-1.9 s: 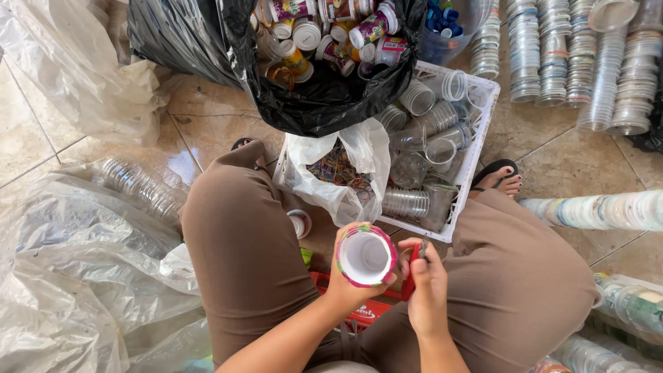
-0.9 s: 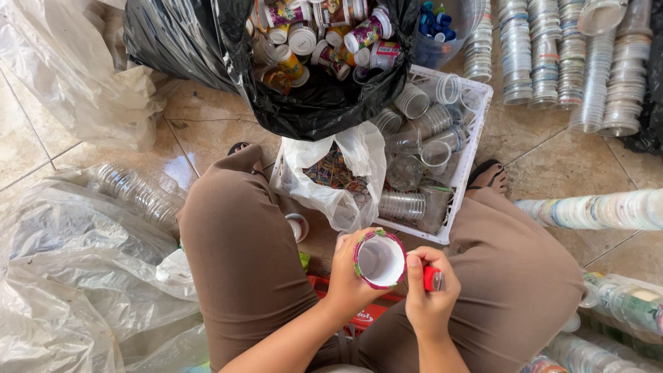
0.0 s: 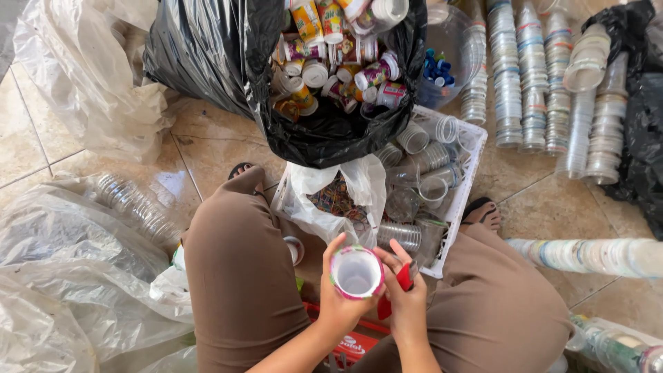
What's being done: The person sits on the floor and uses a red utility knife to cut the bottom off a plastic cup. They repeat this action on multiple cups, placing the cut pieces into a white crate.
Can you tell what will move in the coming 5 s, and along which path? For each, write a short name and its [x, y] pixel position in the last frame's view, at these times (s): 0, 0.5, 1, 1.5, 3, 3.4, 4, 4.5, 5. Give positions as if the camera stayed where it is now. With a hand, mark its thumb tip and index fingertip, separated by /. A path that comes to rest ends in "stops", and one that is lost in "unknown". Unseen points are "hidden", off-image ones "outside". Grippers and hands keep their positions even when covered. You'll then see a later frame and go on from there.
red utility knife: [398, 284] [417, 290] [416, 295] [420, 299] [374, 285] [375, 288] [377, 287] [380, 284] [385, 287]
purple-labelled plastic cup: [356, 274] [372, 288] [371, 290] [380, 268] [333, 239] stops
left hand: [382, 292]/[344, 236] [387, 310]/[362, 262] [385, 311]/[366, 258] [383, 286]/[368, 232] [333, 250]/[337, 228] [337, 252]/[336, 226] [342, 252]/[341, 230] [349, 250]/[330, 221] [347, 249]/[325, 224]
right hand: [383, 270]/[393, 244] [399, 283]/[390, 272] [397, 285]/[391, 275] [408, 283]/[407, 274] [370, 296]/[370, 263] [371, 294]/[370, 263] [373, 296]/[372, 264] [373, 298]/[377, 265] [374, 298]/[381, 264]

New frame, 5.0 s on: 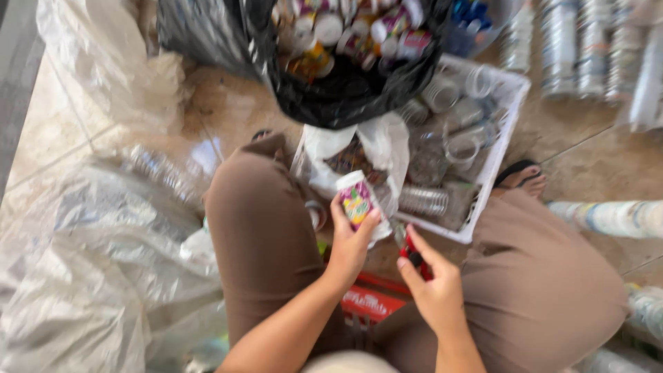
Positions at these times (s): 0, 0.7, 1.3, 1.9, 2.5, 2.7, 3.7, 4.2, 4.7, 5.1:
purple-labelled plastic cup: [360, 205] [361, 194] [359, 192] [346, 190] [365, 196] [366, 197] [357, 197] [359, 202] [361, 203] [365, 207]
left hand: [373, 216]/[351, 190] [364, 203]/[341, 184] [362, 198]/[342, 183] [354, 198]/[332, 173] [380, 212]/[351, 175] [371, 207]/[346, 175] [360, 205]/[337, 182] [363, 209]/[340, 186] [368, 211]/[346, 187] [362, 219]/[351, 190]

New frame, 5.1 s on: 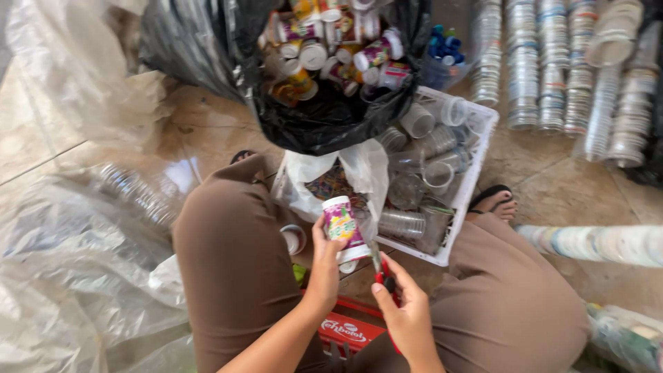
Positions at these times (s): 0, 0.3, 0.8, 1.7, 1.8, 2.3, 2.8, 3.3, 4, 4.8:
red utility knife: [384, 279] [386, 285] [401, 291] [378, 286] [372, 287] [365, 273] [367, 275] [366, 271] [370, 270] [373, 270]
purple-labelled plastic cup: [344, 229] [354, 244] [333, 236] [319, 236] [318, 234] [316, 227] [322, 228] [321, 232] [322, 235] [323, 229]
left hand: [341, 242]/[330, 212] [342, 255]/[341, 218] [321, 248]/[318, 215] [318, 244]/[315, 224] [321, 242]/[315, 222] [317, 234]/[315, 211] [324, 238]/[319, 215] [327, 238]/[320, 221] [332, 242]/[316, 220] [333, 234]/[311, 209]
right hand: [374, 290]/[381, 256] [372, 288]/[374, 276] [392, 280]/[391, 272] [382, 269]/[369, 245] [377, 272]/[364, 251] [366, 274]/[361, 253] [368, 275]/[364, 258] [367, 277]/[362, 259] [372, 277]/[365, 258] [372, 280]/[372, 255]

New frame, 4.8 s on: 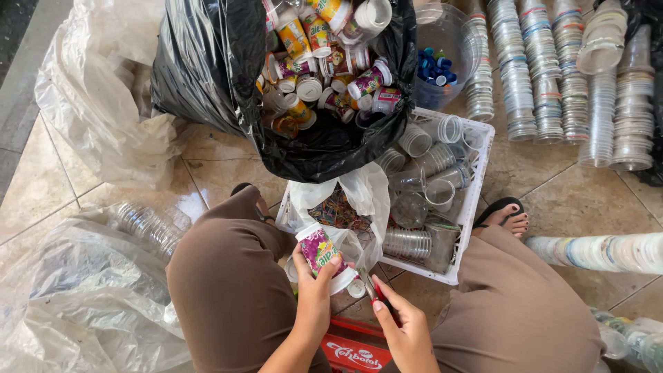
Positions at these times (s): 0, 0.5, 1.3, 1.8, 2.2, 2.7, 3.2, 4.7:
red utility knife: [377, 297] [377, 297] [386, 297] [384, 295] [384, 302] [389, 299] [396, 299] outside
purple-labelled plastic cup: [324, 258] [323, 257] [336, 254] [341, 252] [338, 257] [332, 259] [352, 265] [347, 243]
left hand: [334, 263]/[312, 238] [336, 262]/[315, 237] [350, 261]/[328, 236] [337, 259]/[333, 231] [342, 261]/[332, 238] [336, 260]/[326, 237] [339, 251]/[359, 248] [334, 235]/[345, 225]
right hand: [376, 308]/[375, 281] [376, 307]/[375, 279] [377, 307]/[379, 277] [379, 305]/[381, 275] [386, 304]/[378, 283] [389, 300]/[382, 277] [376, 302]/[387, 273] outside/[569, 365]

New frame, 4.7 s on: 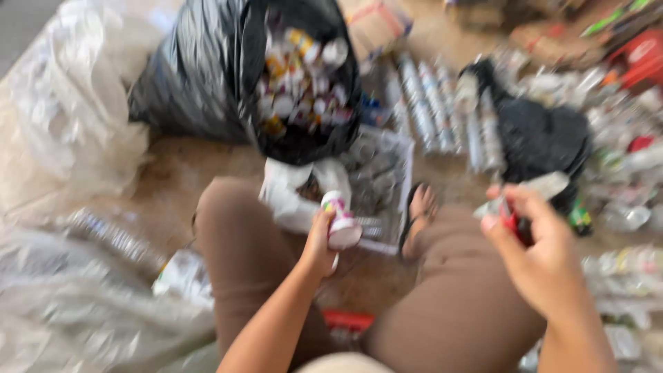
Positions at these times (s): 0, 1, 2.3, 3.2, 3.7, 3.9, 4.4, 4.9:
red utility knife: [508, 216] [405, 152] [412, 197] [403, 189] [402, 189] [401, 186] [410, 165] [416, 166]
purple-labelled plastic cup: [339, 220] [360, 176] [340, 154] [338, 146] [339, 150] [340, 152] [356, 169] [371, 175]
left hand: [329, 212]/[335, 207] [349, 158]/[365, 169] [337, 144]/[344, 146] [340, 140]/[338, 137] [339, 143]/[343, 142] [340, 143]/[342, 144] [347, 153]/[361, 156] [366, 157]/[381, 163]
right hand: [490, 226]/[492, 196] [412, 151]/[402, 150] [392, 174]/[382, 176] [387, 170]/[383, 166] [386, 171]/[384, 165] [386, 169]/[384, 164] [387, 168]/[386, 153] [394, 163]/[393, 167]

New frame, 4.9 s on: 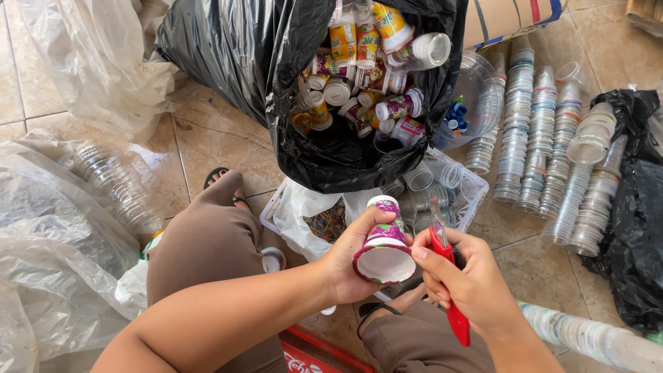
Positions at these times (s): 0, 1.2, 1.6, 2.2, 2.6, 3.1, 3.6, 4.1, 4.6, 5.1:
red utility knife: [448, 275] [507, 268] [467, 300] [494, 281] [483, 271] [481, 271] [479, 266] [493, 266] [493, 259] [481, 257]
purple-labelled plastic cup: [383, 243] hidden hidden hidden [332, 296] [328, 301] [325, 303] stops
left hand: [387, 215]/[404, 232] [299, 330]/[329, 305] [318, 315]/[325, 298] [316, 316]/[314, 307] [326, 332]/[318, 318] [315, 332]/[318, 309] [314, 328]/[311, 318] [343, 227]/[367, 227] [371, 136]/[355, 117] [364, 116]/[358, 119]
right hand: [419, 253]/[416, 257] [495, 235]/[480, 229] [441, 268]/[413, 246] [472, 257]/[434, 232] [464, 247]/[430, 228] [462, 242]/[431, 223] [458, 235]/[433, 219] [472, 236]/[451, 215] [478, 259]/[484, 238] [468, 261]/[474, 245]

